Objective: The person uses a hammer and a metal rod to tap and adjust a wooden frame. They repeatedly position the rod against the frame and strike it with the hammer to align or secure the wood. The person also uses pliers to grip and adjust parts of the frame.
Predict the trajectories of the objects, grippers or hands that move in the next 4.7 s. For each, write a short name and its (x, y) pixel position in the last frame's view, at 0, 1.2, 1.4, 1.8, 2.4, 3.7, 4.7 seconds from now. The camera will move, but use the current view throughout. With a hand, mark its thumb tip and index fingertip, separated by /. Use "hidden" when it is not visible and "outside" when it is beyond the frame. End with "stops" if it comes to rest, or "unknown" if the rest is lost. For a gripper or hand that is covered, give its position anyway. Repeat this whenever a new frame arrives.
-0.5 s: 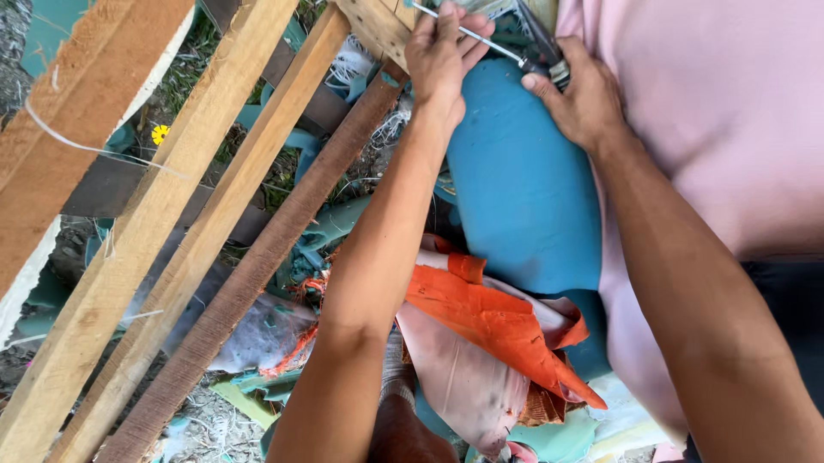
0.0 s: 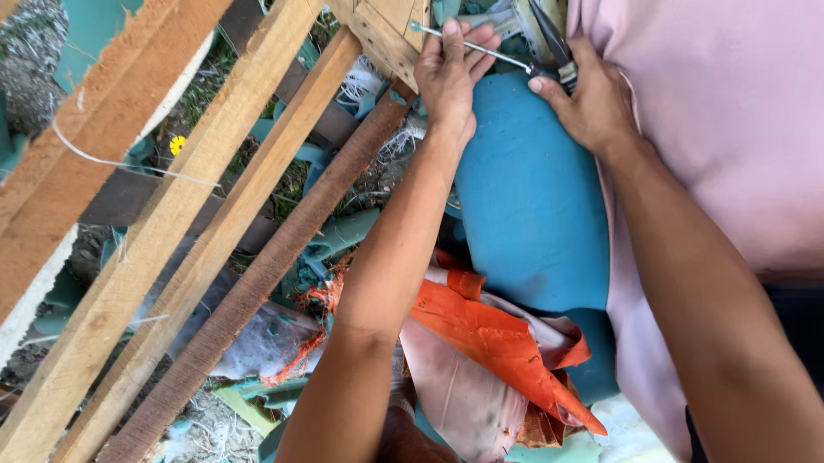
metal rod tool with dark handle: (510, 59) (428, 143) (419, 153) (418, 210) (437, 241) (378, 216) (392, 146)
long-nose pliers with blue handles: (559, 54) (510, 150) (466, 171) (472, 96) (461, 81) (471, 28) (486, 134)
left hand: (449, 16)/(470, 20) (421, 27)/(437, 32) (347, 39)/(368, 42) (433, 133)/(448, 131) (456, 171)/(465, 165) (356, 143)/(373, 141) (406, 111)/(416, 141)
right hand: (534, 82)/(561, 47) (506, 185)/(526, 144) (465, 194)/(473, 156) (462, 97)/(442, 86) (441, 91)/(456, 85) (507, 20)/(487, 15) (509, 151)/(495, 116)

